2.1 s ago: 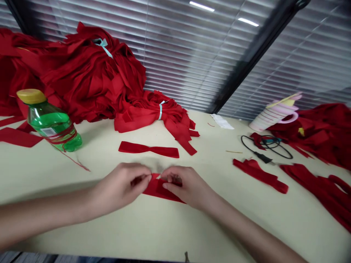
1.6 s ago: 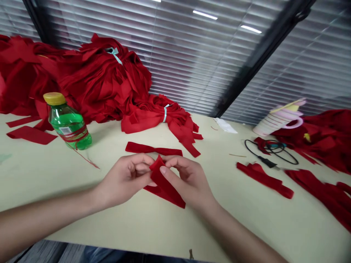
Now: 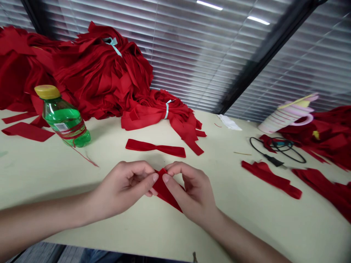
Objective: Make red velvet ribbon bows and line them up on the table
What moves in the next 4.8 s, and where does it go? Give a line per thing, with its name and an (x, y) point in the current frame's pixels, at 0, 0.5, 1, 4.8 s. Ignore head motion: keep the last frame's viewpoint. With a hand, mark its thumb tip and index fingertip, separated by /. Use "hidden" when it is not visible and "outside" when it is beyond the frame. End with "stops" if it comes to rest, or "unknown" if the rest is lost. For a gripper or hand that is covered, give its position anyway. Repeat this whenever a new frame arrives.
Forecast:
red velvet ribbon strip: (164, 189) (161, 189) (161, 191) (143, 165)
left hand: (158, 176)/(158, 186) (157, 172)/(158, 182) (158, 174)/(159, 181) (176, 193)/(182, 182)
right hand: (165, 175)/(166, 182) (164, 178)/(166, 186) (164, 178)/(165, 186) (184, 175)/(183, 177)

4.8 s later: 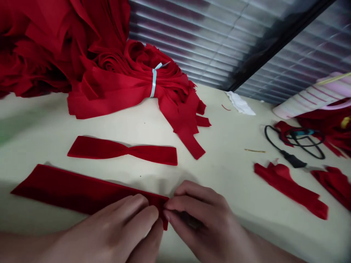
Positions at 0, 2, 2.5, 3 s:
red velvet ribbon strip: (93, 194) (102, 188) (107, 195) (111, 203)
right hand: (169, 209)/(166, 215) (180, 214)/(176, 234) (177, 247)/outside (179, 214)/(168, 221)

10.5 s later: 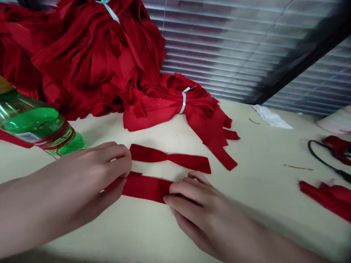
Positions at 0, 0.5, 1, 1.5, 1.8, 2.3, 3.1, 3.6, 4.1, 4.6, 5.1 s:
red velvet ribbon strip: (149, 188) (167, 188) (167, 189) (168, 189) (168, 190) (167, 189) (168, 189) (166, 188) (165, 189) (170, 176) (171, 178)
right hand: (175, 206)/(169, 210) (181, 200)/(170, 208) (184, 196)/(175, 210) (186, 192)/(181, 211) (185, 194)/(177, 209) (181, 191)/(171, 199) (172, 195)/(173, 192) (180, 196)/(174, 197) (228, 223)/(214, 218) (222, 206)/(213, 198) (218, 204)/(212, 192)

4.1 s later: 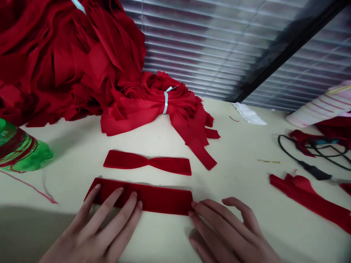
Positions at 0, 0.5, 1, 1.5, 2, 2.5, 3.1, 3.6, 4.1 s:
red velvet ribbon strip: (144, 197) (150, 183) (151, 184) (149, 183) stops
left hand: (126, 240)/(143, 209) (144, 240)/(152, 193) (138, 215)/(151, 192) (133, 218)/(148, 193) (130, 222)/(147, 192) (133, 215)/(150, 193) (131, 219)/(149, 193) (130, 217)/(150, 192) (132, 217)/(151, 190)
right hand: (201, 229)/(190, 223) (197, 211)/(191, 202) (195, 207)/(190, 196) (194, 211)/(189, 197) (197, 210)/(191, 198) (197, 210)/(190, 197) (197, 210)/(189, 196) (201, 208)/(190, 193) (200, 208)/(190, 194)

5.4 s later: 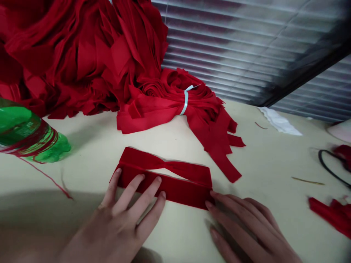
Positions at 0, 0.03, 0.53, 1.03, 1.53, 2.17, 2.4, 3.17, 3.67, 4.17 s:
red velvet ribbon strip: (163, 187) (163, 187) (162, 187) (156, 199) (163, 202) (163, 200) (163, 200) (163, 186) stops
left hand: (148, 242)/(165, 200) (147, 244)/(165, 199) (158, 256)/(167, 200) (154, 252)/(165, 218) (149, 205)/(159, 211) (153, 204)/(155, 210) (154, 200)/(154, 208) (155, 201)/(161, 194) (155, 195)/(161, 193) (145, 206)/(166, 195)
right hand: (220, 226)/(208, 208) (221, 227)/(208, 208) (184, 199)/(173, 194) (169, 205)/(162, 210) (168, 203)/(163, 211) (167, 202)/(159, 208) (168, 200)/(161, 209) (178, 194)/(167, 195) (177, 191)/(168, 191) (178, 199)/(165, 190)

